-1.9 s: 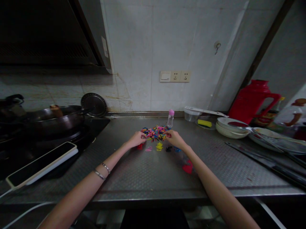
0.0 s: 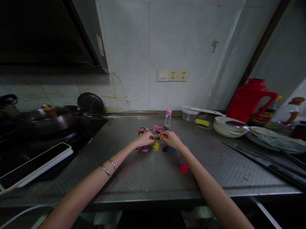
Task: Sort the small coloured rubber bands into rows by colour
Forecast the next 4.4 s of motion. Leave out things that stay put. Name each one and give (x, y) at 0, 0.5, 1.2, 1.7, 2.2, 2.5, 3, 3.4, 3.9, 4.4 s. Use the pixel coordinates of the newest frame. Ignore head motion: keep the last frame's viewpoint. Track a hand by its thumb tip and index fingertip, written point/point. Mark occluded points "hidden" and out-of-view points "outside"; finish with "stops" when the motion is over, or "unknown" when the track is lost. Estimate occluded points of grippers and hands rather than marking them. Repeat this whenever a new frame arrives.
left hand: (153, 141)/(156, 142) (147, 136)/(148, 136) (144, 136)/(146, 137) (144, 136)/(146, 137) (146, 137)/(147, 137) (147, 138)/(149, 138) (153, 139)/(155, 139) (153, 138)/(154, 140) (153, 133)/(154, 134) (147, 138)/(149, 139)
right hand: (163, 137)/(160, 137) (159, 140)/(159, 141) (164, 138)/(162, 140) (168, 145)/(167, 146) (171, 146)/(167, 145) (171, 145)/(166, 145) stops

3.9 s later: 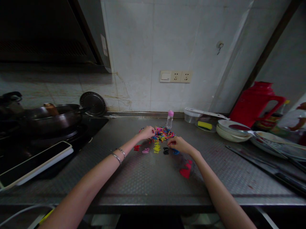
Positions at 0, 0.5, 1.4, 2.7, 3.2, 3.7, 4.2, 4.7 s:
red rubber band: hidden hidden hidden hidden (159, 135) (142, 141) (141, 140) (138, 144)
left hand: (154, 134)/(155, 136) (148, 139)/(150, 141) (164, 145)/(165, 147) (141, 132)/(141, 134) (140, 133)/(141, 134) stops
right hand: (171, 146)/(168, 147) (171, 146)/(167, 147) (174, 142)/(171, 142) (158, 138)/(156, 139) (158, 137)/(157, 137) (145, 142)/(141, 143) (145, 142)/(141, 144) (143, 143)/(137, 144)

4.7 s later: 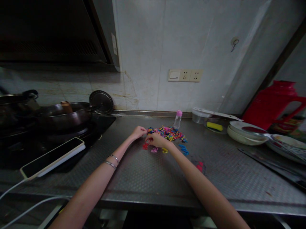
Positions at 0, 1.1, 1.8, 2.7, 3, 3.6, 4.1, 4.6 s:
pink rubber band: hidden (151, 136) (155, 146) stops
left hand: (147, 133)/(147, 133) (151, 136)/(152, 137) (156, 145)/(155, 147) (151, 136)/(152, 136) stops
right hand: (152, 142)/(146, 142) (172, 139)/(168, 139) (172, 139)/(168, 138) (160, 141)/(157, 140) (162, 140)/(158, 139) (163, 138)/(158, 137) (163, 139)/(159, 137) (172, 138)/(166, 137)

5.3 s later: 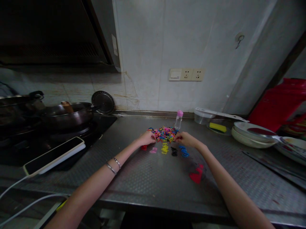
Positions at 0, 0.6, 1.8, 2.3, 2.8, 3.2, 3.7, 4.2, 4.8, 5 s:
blue rubber band: (176, 140) (181, 147) hidden hidden hidden hidden hidden hidden hidden hidden
yellow rubber band: hidden hidden hidden (172, 136) (166, 141) (165, 143) hidden hidden hidden hidden
red rubber band: hidden hidden hidden hidden hidden hidden hidden (164, 136) (143, 137) (144, 139)
left hand: (156, 142)/(156, 141) (158, 141)/(158, 142) (145, 135)/(145, 137) (145, 133)/(146, 136) (149, 134)/(149, 137) (157, 139)/(159, 140) (161, 140)/(163, 141) (162, 139)/(163, 141) (143, 138)/(144, 139) (143, 139)/(144, 140)
right hand: (179, 141)/(174, 142) (178, 140)/(173, 141) (172, 141)/(170, 142) (174, 139)/(171, 139) (169, 141)/(166, 142) (172, 139)/(169, 139) (174, 138)/(171, 139) (174, 138)/(171, 139) (171, 141)/(169, 143) (171, 141)/(169, 143)

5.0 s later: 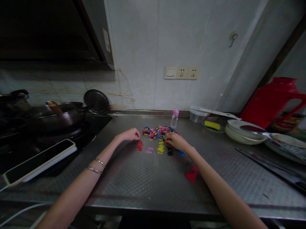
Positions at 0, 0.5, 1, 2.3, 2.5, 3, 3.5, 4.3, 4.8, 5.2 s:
blue rubber band: hidden hidden hidden (153, 135) (168, 133) (172, 138) hidden hidden hidden hidden
yellow rubber band: hidden hidden hidden hidden hidden (150, 138) (158, 140) (161, 140) stops
left hand: (139, 139)/(140, 141) (142, 141)/(142, 142) (141, 135)/(142, 136) (141, 135)/(142, 136) (143, 136)/(144, 137) (151, 140)/(151, 140) (157, 140)/(158, 142) (159, 139)/(161, 140) (160, 139)/(161, 141) (155, 133)/(155, 135)
right hand: (166, 141)/(165, 142) (166, 138)/(165, 139) (167, 136)/(166, 137) (153, 136)/(150, 137) (167, 135)/(164, 135) (176, 137)/(173, 136) (176, 137)/(172, 136) (176, 137)/(172, 137) (174, 138)/(171, 138) (168, 140)/(166, 138)

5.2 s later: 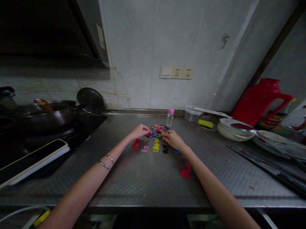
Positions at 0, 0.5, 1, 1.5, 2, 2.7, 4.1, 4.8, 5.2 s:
black rubber band: hidden hidden hidden hidden hidden (144, 131) (164, 139) (164, 141) (165, 145)
left hand: (151, 132)/(151, 134) (146, 131)/(146, 132) (145, 132)/(145, 133) (145, 132)/(146, 133) (145, 132)/(146, 133) (145, 132)/(145, 133) (164, 140)/(164, 140) (163, 142)/(164, 143) (149, 133)/(149, 135)
right hand: (164, 138)/(161, 137) (163, 137)/(162, 138) (168, 136)/(164, 136) (167, 137)/(164, 136) (169, 135)/(165, 133) (170, 134)/(167, 131) (174, 137)/(168, 136) (172, 138)/(166, 136) (170, 138)/(165, 136)

